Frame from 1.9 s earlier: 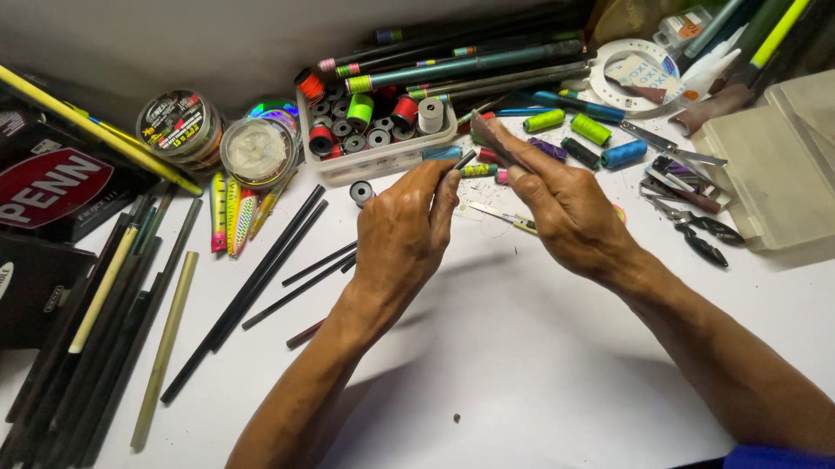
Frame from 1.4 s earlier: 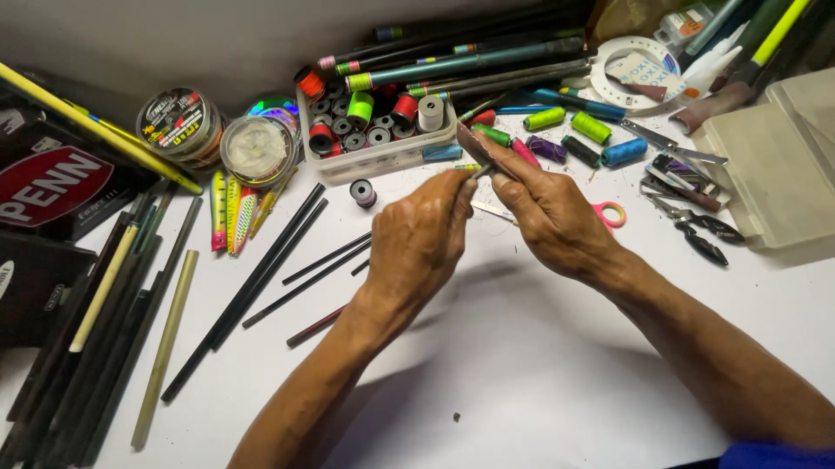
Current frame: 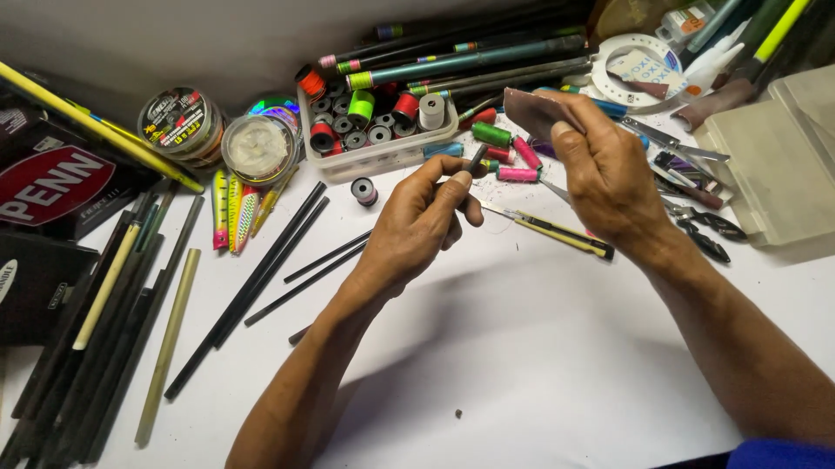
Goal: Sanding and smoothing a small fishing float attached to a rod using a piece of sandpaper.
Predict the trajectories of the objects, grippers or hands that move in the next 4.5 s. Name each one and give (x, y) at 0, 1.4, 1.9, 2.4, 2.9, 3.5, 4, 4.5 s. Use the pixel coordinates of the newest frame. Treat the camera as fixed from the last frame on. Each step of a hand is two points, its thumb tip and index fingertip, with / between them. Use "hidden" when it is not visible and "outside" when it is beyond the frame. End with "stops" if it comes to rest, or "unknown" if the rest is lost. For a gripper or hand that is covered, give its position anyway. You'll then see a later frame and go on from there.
short thin black rod: (472, 164) (468, 174) (449, 184) (450, 185) (451, 188) (453, 192) stops
reddish-brown sandpaper piece: (535, 115) (641, 169) stops
yellow and black utility knife: (555, 232) (525, 159) (480, 181) (481, 176) (480, 178) (476, 183) (479, 179) (481, 177)
left hand: (465, 175)/(480, 182) (457, 185)/(483, 185) (459, 181)/(468, 195) (464, 179)/(461, 214) (467, 183)/(464, 217) (473, 180)/(468, 220) (473, 186)/(466, 223) (474, 184)/(466, 231)
right hand: (556, 128)/(522, 100) (523, 171)/(517, 159) (486, 179)/(483, 180) stops

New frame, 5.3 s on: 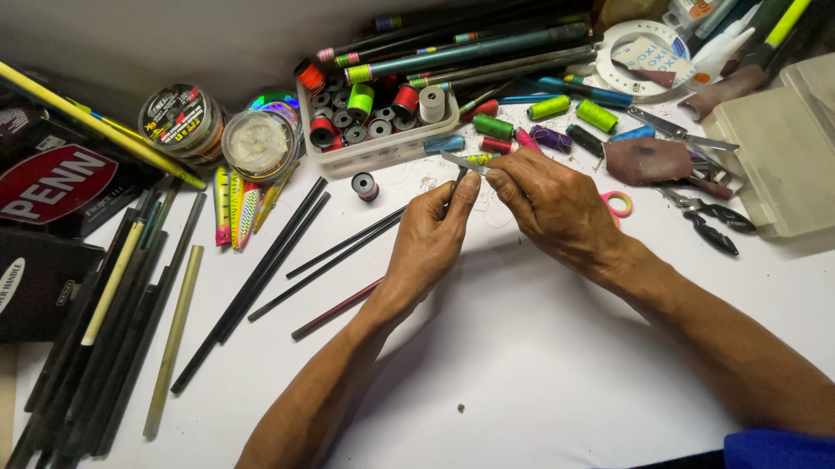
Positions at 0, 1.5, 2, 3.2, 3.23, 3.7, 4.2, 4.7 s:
left hand: (472, 176)/(468, 225) (477, 178)/(476, 219) (470, 174)/(471, 222) (472, 180)/(479, 214) stops

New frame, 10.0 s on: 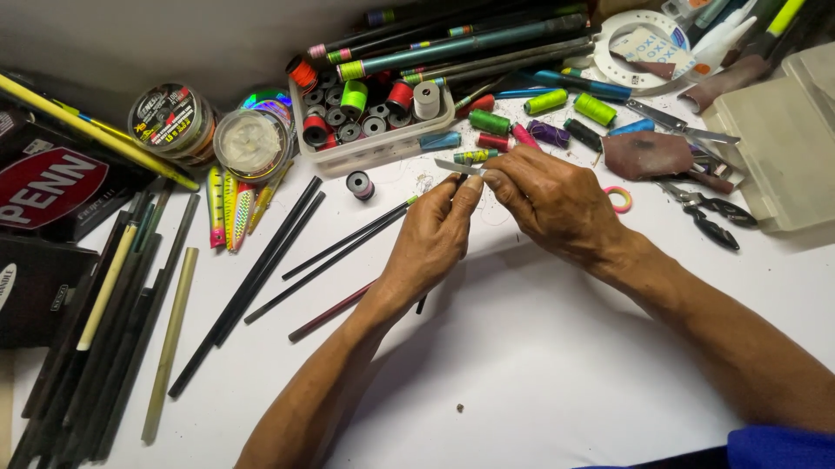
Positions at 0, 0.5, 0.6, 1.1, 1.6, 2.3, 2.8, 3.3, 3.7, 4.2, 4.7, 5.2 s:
yellow and black utility knife: (479, 172) (478, 175) (486, 164) (477, 181) (492, 161) (481, 176) (500, 153) (483, 170) (477, 181) (478, 178) (498, 152) (495, 154)
left hand: (474, 177)/(474, 224) (473, 177)/(479, 225) (468, 174)/(475, 217) (471, 180)/(484, 217) (473, 184)/(481, 211) (467, 175)/(479, 216) (466, 178)/(481, 199) (475, 175)/(481, 207) stops
right hand: (490, 173)/(485, 174) (488, 174)/(484, 175) (491, 164)/(486, 167) (486, 179)/(485, 184) (499, 162)/(494, 168) (491, 177)/(485, 178) (505, 154)/(500, 163) (492, 172)/(490, 173) (488, 176)/(486, 182) (489, 178)/(484, 182) (509, 155)/(504, 163) (502, 156)/(499, 164)

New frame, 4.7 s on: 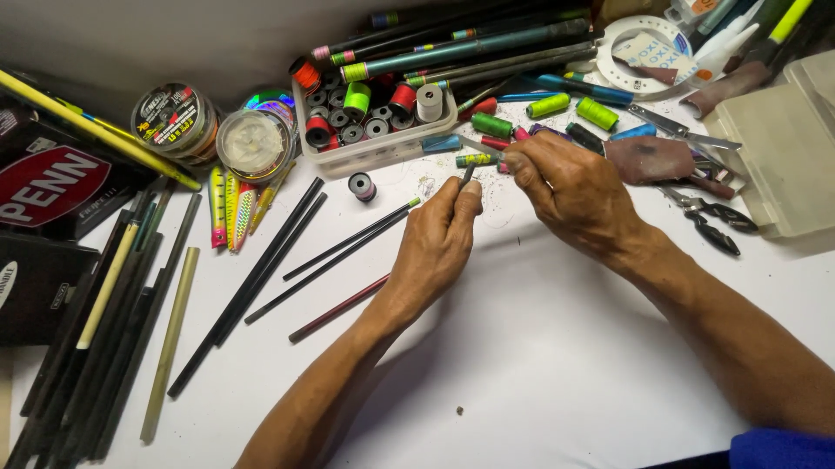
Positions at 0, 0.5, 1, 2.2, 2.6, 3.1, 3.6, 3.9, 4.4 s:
yellow and black utility knife: (500, 155) (497, 157) (488, 168) (482, 175) (482, 175) (489, 169) (502, 146) (487, 173) (494, 164)
right hand: (511, 159)/(505, 166) (504, 160)/(500, 167) (494, 170)/(496, 177) (493, 176)/(493, 181) (493, 176)/(491, 181) (492, 169)/(491, 175) (509, 151)/(508, 158) (489, 174)/(487, 179) (502, 166)/(498, 172)

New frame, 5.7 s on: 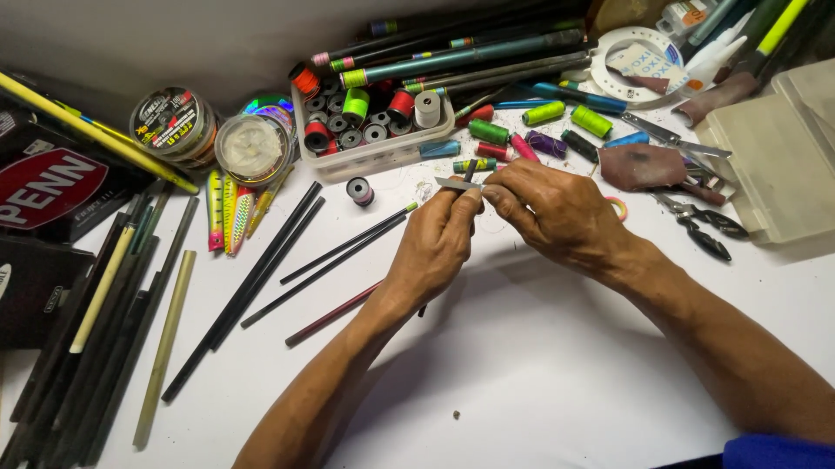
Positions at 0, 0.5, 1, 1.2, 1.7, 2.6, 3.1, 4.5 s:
yellow and black utility knife: (479, 188) (479, 188) (477, 186) (497, 155) (481, 185) (479, 186) (485, 178) (487, 174)
right hand: (485, 187)/(487, 191) (486, 187)/(485, 190) (484, 186)/(486, 189) (505, 158)/(502, 167) (489, 185)/(491, 191) (485, 187)/(487, 192) (491, 180)/(491, 185) (495, 176)/(495, 181)

